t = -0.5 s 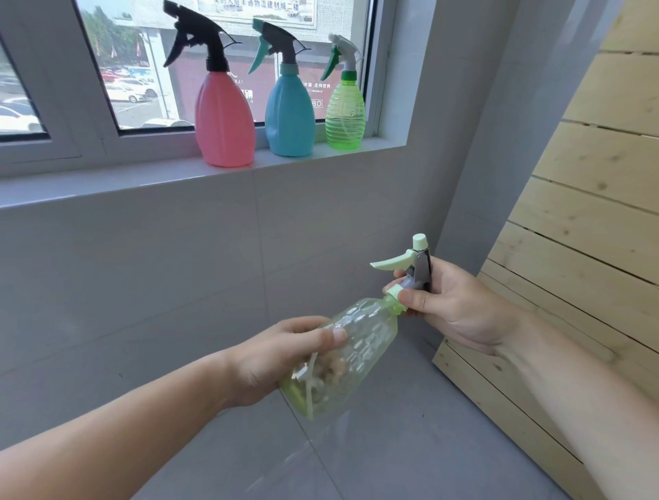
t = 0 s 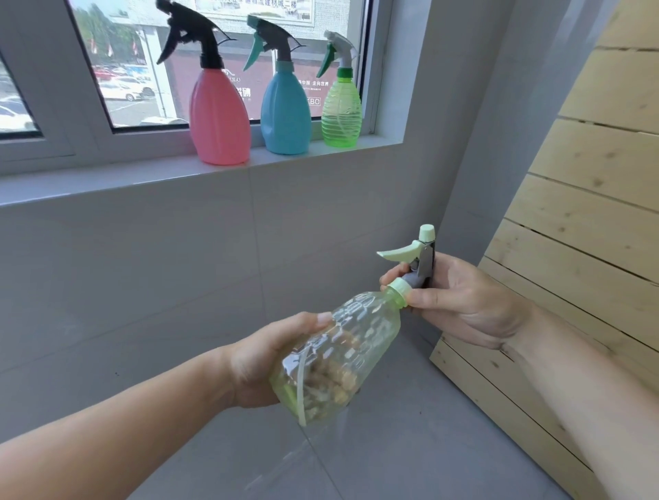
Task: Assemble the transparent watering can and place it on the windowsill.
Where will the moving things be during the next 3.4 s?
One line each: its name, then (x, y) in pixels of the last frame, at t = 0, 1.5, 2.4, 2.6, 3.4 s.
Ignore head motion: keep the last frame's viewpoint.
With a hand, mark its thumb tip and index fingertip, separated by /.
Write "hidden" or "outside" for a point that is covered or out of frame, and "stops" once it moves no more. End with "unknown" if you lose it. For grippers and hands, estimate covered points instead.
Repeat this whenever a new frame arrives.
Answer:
transparent pale green spray bottle: (350, 338) (357, 325) (160, 115) (100, 86) (99, 91)
left hand: (338, 331)/(363, 356) (360, 345)/(339, 313) (150, 152)/(145, 129) (98, 105)/(87, 98) (103, 105)/(73, 92)
right hand: (405, 300)/(381, 270) (384, 285)/(386, 281) (185, 154)/(172, 108) (129, 110)/(133, 68) (122, 138)/(140, 87)

